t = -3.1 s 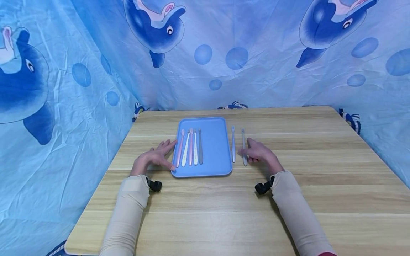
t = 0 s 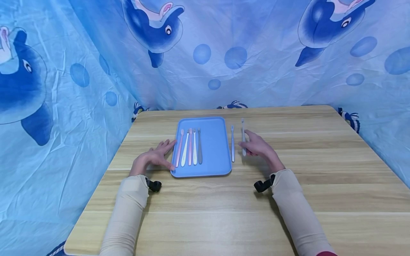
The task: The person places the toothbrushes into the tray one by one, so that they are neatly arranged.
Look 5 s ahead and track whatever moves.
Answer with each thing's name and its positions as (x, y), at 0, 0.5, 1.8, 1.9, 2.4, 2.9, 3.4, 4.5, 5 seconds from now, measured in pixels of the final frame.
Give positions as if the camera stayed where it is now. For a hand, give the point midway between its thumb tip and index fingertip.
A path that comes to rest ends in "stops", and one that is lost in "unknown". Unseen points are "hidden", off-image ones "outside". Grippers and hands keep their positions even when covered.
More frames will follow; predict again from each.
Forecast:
gray toothbrush: (243, 137) (240, 136) (225, 136) (224, 136) (220, 138) (217, 140) (214, 140) (207, 144) (206, 147)
right hand: (237, 137) (234, 135) (220, 134) (218, 135) (215, 136) (211, 137) (208, 138) (201, 142) (200, 144)

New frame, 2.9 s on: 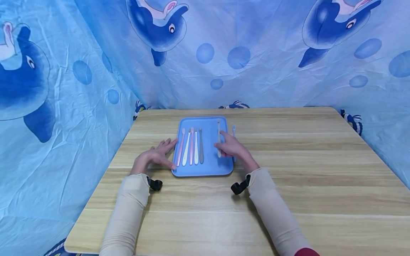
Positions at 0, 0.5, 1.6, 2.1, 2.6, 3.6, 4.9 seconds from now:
gray toothbrush: (219, 139) (216, 140) (208, 144) (207, 146) stops
right hand: (213, 137) (210, 137) (203, 142) (202, 144) (201, 144) (201, 143) (213, 138)

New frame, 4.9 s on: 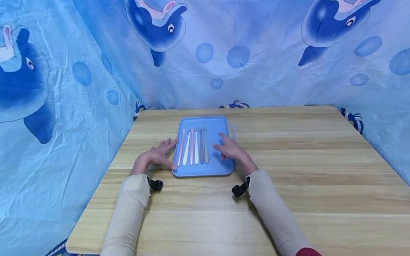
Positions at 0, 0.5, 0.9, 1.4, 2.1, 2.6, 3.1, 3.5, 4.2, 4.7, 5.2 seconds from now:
right hand: (213, 139) (223, 135) (230, 133) (236, 135) (236, 140) (233, 144) (234, 143) (237, 144) (236, 150) (236, 150) (236, 146)

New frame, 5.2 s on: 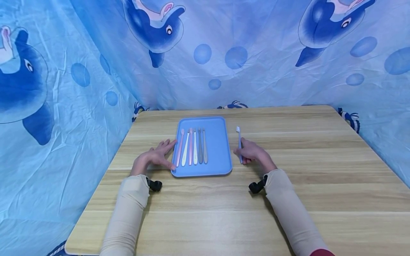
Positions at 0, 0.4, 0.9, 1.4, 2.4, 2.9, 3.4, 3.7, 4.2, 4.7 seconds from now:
light blue toothbrush: (240, 145) (240, 145) (242, 143) (247, 139) (246, 135) (241, 134) (235, 135) (229, 136) (224, 138) (217, 141)
right hand: (234, 146) (235, 146) (235, 148) (241, 145) (241, 134) (234, 136) (229, 135) (224, 136) (219, 138) (213, 141)

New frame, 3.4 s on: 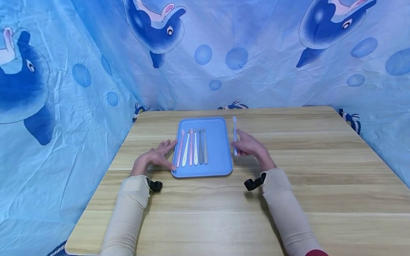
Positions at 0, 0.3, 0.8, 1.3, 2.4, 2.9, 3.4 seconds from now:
light blue toothbrush: (235, 136) (230, 137) (225, 138) (218, 141) (212, 145) (210, 145) hidden
right hand: (230, 136) (224, 137) (219, 139) (214, 142) (207, 145) (206, 144) unknown

